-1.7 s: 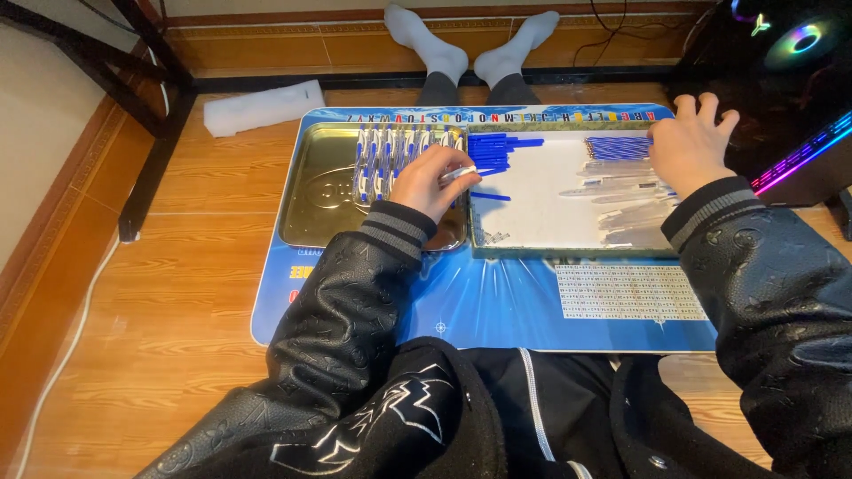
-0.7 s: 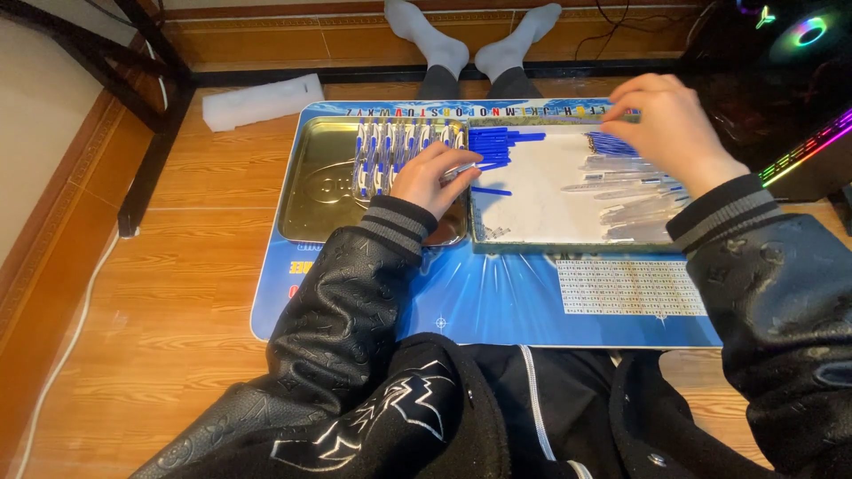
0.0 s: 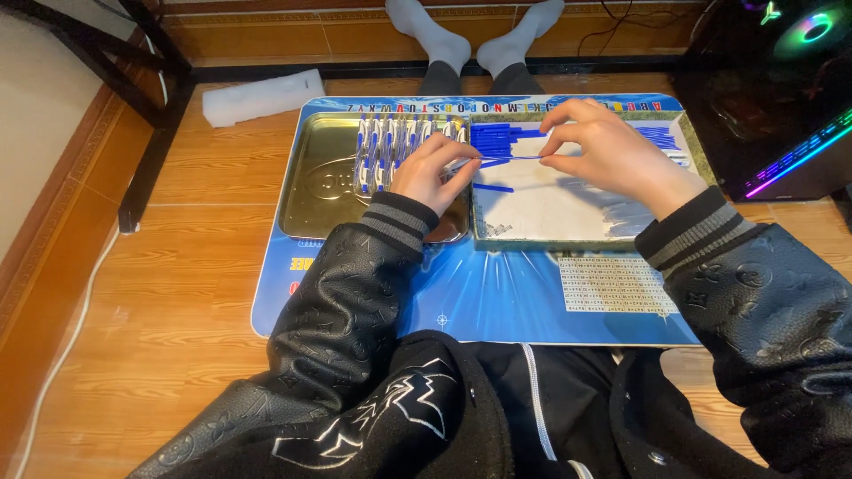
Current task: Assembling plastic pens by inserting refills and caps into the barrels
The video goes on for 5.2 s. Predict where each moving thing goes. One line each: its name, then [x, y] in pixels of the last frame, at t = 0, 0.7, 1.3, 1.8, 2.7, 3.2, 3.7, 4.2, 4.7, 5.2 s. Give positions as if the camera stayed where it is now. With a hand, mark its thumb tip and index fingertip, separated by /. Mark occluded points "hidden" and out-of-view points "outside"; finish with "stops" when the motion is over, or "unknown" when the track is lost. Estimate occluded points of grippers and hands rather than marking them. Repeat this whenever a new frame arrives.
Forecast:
clear pen barrel with white clip: [455, 166] [457, 170] [457, 169] [459, 166] [445, 152] [454, 164] stops
blue pen plunger cap: [493, 188] [493, 188] [493, 188] [493, 188] [491, 190] [513, 152] [503, 161] [512, 153] [507, 152] [508, 142]
left hand: [475, 163]/[479, 158] [474, 168]/[474, 164] [472, 169]/[474, 163] [483, 163]/[475, 122] [469, 150]/[426, 85] [478, 165]/[477, 156] [478, 168]/[478, 161] [479, 166]/[483, 159] [482, 162]/[486, 152] [479, 158]/[479, 148]
right hand: [551, 165]/[553, 161] [548, 159]/[542, 157] [559, 147]/[552, 143] [510, 179]/[506, 131] [497, 194]/[498, 187] [515, 173]/[502, 149] [508, 169]/[497, 157] [506, 138]/[495, 143] [498, 161]/[490, 146] [510, 139]/[504, 129]

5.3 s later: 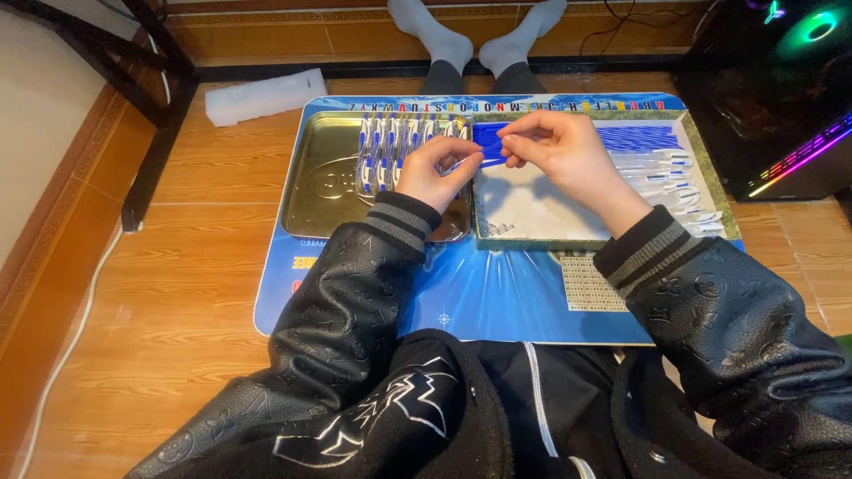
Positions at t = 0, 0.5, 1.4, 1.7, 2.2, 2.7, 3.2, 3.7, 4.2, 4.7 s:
clear pen barrel with white clip: [454, 165] [452, 164] [457, 167] [458, 170] [460, 171] [462, 172] [464, 180] [467, 166] [374, 147] [314, 118]
blue pen plunger cap: [509, 141] [515, 143] [499, 153] [487, 159] [488, 163] [487, 162] [487, 160] [486, 159] [375, 143] [306, 100]
left hand: [479, 157]/[480, 147] [480, 156]/[482, 148] [483, 161]/[485, 155] [484, 164]/[486, 158] [485, 170]/[488, 160] [488, 173]/[490, 143] [500, 187]/[501, 147] [488, 175]/[492, 155] [377, 109]/[389, 147] [317, 101]/[328, 116]
right hand: [509, 140]/[504, 130] [516, 133]/[501, 121] [505, 154]/[501, 145] [496, 164]/[490, 152] [500, 167]/[495, 158] [500, 174]/[494, 166] [498, 185]/[493, 175] [526, 155]/[517, 147] [577, 140]/[564, 140] [581, 142]/[567, 139]

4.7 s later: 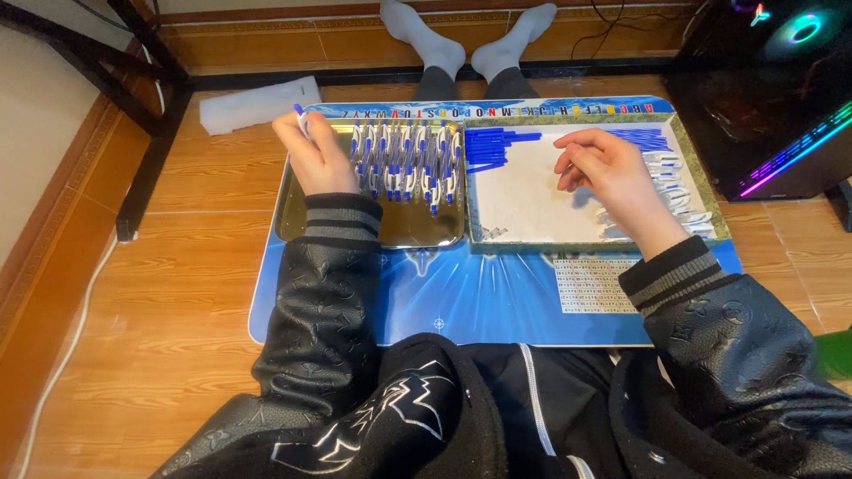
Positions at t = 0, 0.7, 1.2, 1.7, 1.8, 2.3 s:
clear pen barrel with white clip: [306, 126] [328, 157] [345, 173] [351, 161] stops
left hand: [309, 110]/[320, 124] [321, 171]/[322, 166] [346, 180]/[344, 176] [349, 172]/[348, 171] [349, 172]/[348, 169] [351, 170]/[347, 161]
right hand: [572, 146]/[558, 143] [594, 139]/[577, 140] [596, 158]/[588, 155] [596, 181]/[601, 172] [597, 179]/[601, 171] [607, 176]/[605, 170]

